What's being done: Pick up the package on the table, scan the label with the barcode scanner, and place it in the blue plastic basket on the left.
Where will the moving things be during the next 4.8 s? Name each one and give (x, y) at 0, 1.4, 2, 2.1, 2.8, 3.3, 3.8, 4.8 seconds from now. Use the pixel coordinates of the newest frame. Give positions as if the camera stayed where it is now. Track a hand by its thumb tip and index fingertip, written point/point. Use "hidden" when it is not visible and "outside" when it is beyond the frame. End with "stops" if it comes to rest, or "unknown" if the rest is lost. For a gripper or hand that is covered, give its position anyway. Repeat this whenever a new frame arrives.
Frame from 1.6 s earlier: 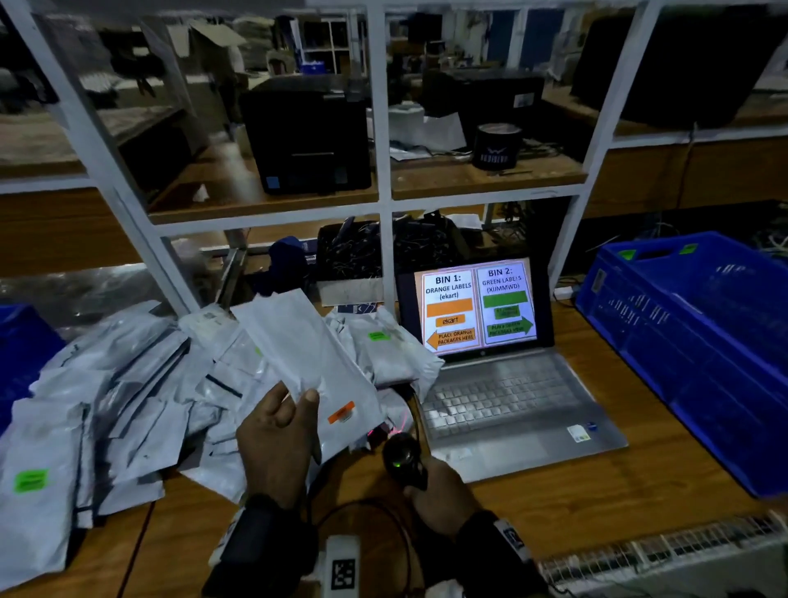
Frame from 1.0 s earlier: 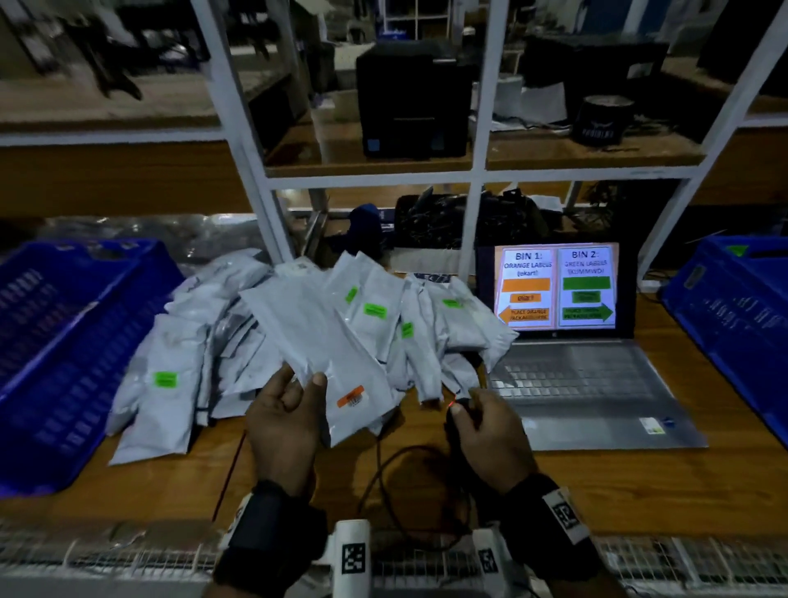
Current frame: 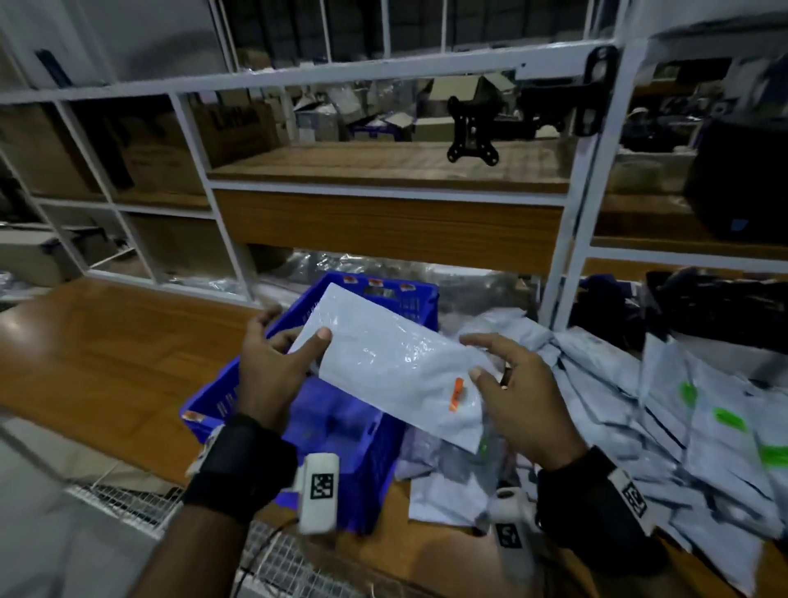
flat white package with orange label: (396, 365) (372, 342) (363, 335) (364, 342) stops
left hand: (323, 331)/(284, 306) (352, 336)/(343, 325) (354, 330)/(358, 323) (352, 311)/(359, 306) (512, 288)/(519, 281) (740, 411)/(736, 398) outside outside
right hand: (472, 359)/(463, 332) (381, 358)/(396, 345) (379, 323)/(392, 329) (375, 298)/(381, 311) (547, 321)/(555, 312) outside outside outside

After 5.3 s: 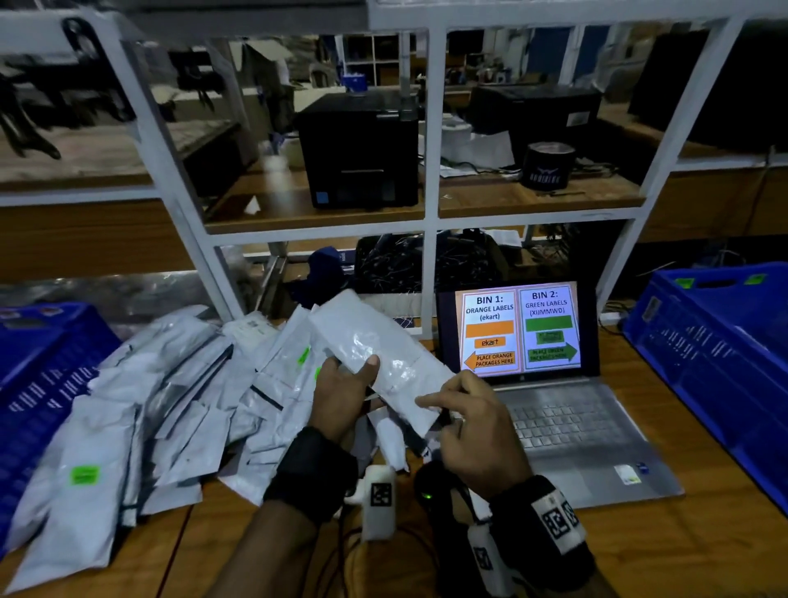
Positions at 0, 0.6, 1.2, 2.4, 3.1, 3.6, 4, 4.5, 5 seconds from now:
puffy white package with orange label: (379, 358) (394, 379) (378, 363) (364, 374) (363, 376) (363, 376) (364, 377) (359, 385) (329, 399)
black barcode scanner: (438, 508) (438, 508) (438, 508) (433, 456) (385, 430) (385, 430) (383, 432) (403, 436) (456, 486)
left hand: (373, 356)/(369, 354) (356, 379)/(364, 364) (349, 361)/(322, 337) (329, 366)/(335, 352) (336, 374)/(336, 360) (336, 375)/(335, 361) (336, 375)/(334, 361) (331, 380)/(320, 366) (292, 391)/(286, 386)
right hand: (450, 422)/(420, 399) (461, 346)/(420, 349) (388, 414)/(407, 371) (437, 442)/(448, 471) (386, 434)/(405, 455) (386, 430)/(407, 454) (390, 433)/(403, 459) (399, 445)/(418, 465) (447, 519)/(455, 503)

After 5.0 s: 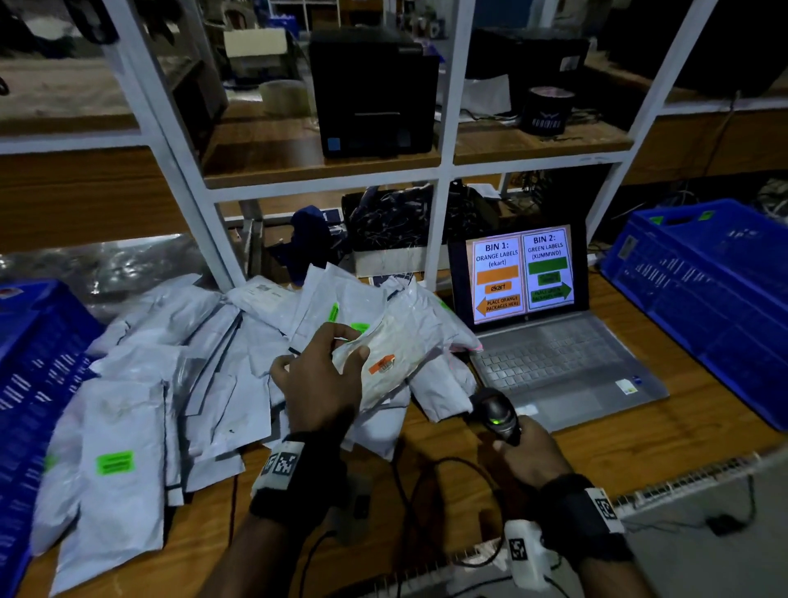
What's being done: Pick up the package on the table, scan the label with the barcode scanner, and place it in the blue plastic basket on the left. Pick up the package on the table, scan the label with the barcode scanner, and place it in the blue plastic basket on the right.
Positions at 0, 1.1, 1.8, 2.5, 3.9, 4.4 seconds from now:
puffy white package with orange label: (394, 346) (139, 485) outside outside outside outside
black barcode scanner: (496, 415) (493, 435) stops
left hand: (357, 342)/(350, 337) (93, 427)/(87, 419) outside outside outside (115, 376)/(127, 356)
right hand: (495, 444)/(498, 430) (201, 461)/(263, 348) outside (27, 383)/(71, 364) outside (228, 414)/(257, 403)

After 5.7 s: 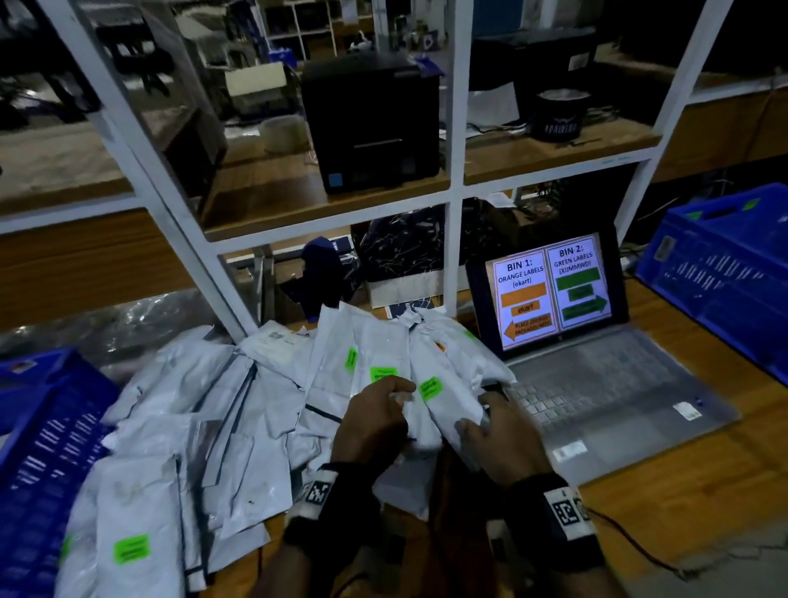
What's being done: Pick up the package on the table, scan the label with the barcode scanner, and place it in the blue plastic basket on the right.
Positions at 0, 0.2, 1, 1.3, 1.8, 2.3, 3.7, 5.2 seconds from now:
white package with green label: (441, 395) (441, 390) (452, 378) (451, 379) (435, 380) (429, 384) (419, 386) (422, 384)
black barcode scanner: (536, 480) (536, 480) (536, 480) (536, 480) (536, 480) (530, 477) (481, 405) (472, 402)
left hand: (394, 401)/(415, 391) (399, 397)/(418, 385) (418, 366)/(425, 379) (424, 354)/(431, 347) (411, 348)/(404, 353) (404, 357)/(400, 366) (404, 368)/(399, 360) (415, 360)/(407, 358)
right hand: (458, 422)/(474, 407) (465, 421)/(472, 411) (502, 380)/(486, 369) (498, 386)/(484, 368) (525, 403)/(521, 402) (532, 489)/(547, 495) (486, 402)/(498, 420) (477, 401)/(491, 418)

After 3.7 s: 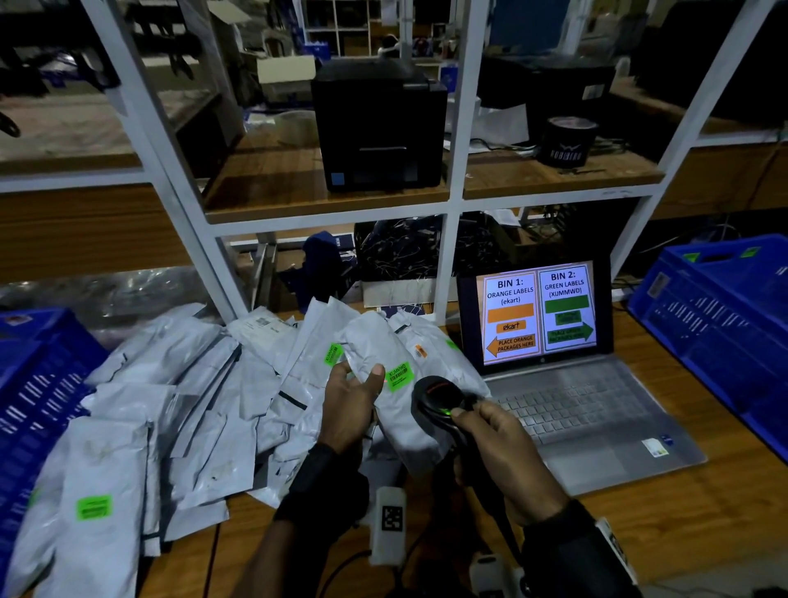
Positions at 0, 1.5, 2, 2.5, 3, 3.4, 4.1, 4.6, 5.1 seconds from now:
white package with green label: (394, 388) (395, 386) (394, 389) (391, 391) (389, 397) (389, 396) (376, 408) (407, 456) (406, 465)
black barcode scanner: (446, 413) (436, 410) (439, 409) (431, 416) (433, 420) (432, 419) (480, 464) (488, 475) (480, 495)
left hand: (378, 368)/(375, 360) (388, 362)/(382, 359) (384, 368)/(380, 368) (385, 369)/(379, 372) (384, 370)/(375, 374) (385, 372)/(377, 369) (356, 390)/(346, 387) (383, 429)/(375, 422) (383, 443)/(374, 433)
right hand: (448, 411)/(460, 430) (438, 408)/(454, 427) (442, 407)/(451, 425) (435, 416)/(446, 434) (435, 416)/(449, 436) (435, 418)/(447, 438) (477, 488)/(486, 472) (496, 504)/(495, 488) (492, 508)/(492, 487)

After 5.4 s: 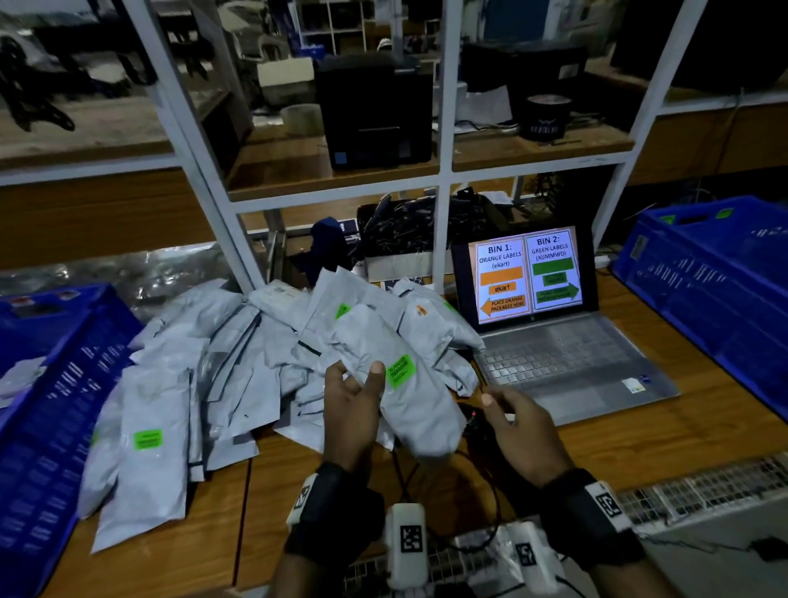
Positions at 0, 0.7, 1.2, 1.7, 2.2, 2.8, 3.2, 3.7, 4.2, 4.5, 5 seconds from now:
white package with green label: (396, 380) (659, 320) outside (775, 229) (733, 240) (694, 262) (685, 270) (715, 258) stops
black barcode scanner: (483, 438) (454, 429) stops
left hand: (376, 363)/(368, 361) (653, 317)/(615, 299) outside/(771, 214) (761, 242)/(720, 228) (721, 245)/(687, 227) (695, 247)/(683, 209) (691, 247)/(684, 210) (692, 250)/(683, 214) (694, 247)/(688, 219) (722, 246)/(713, 233) (750, 321)/(750, 296)
right hand: (485, 397)/(482, 392) (746, 366)/(777, 306) outside outside (738, 247)/(728, 212) (688, 273)/(671, 255) (673, 287)/(663, 280) (700, 253)/(700, 236) outside outside outside

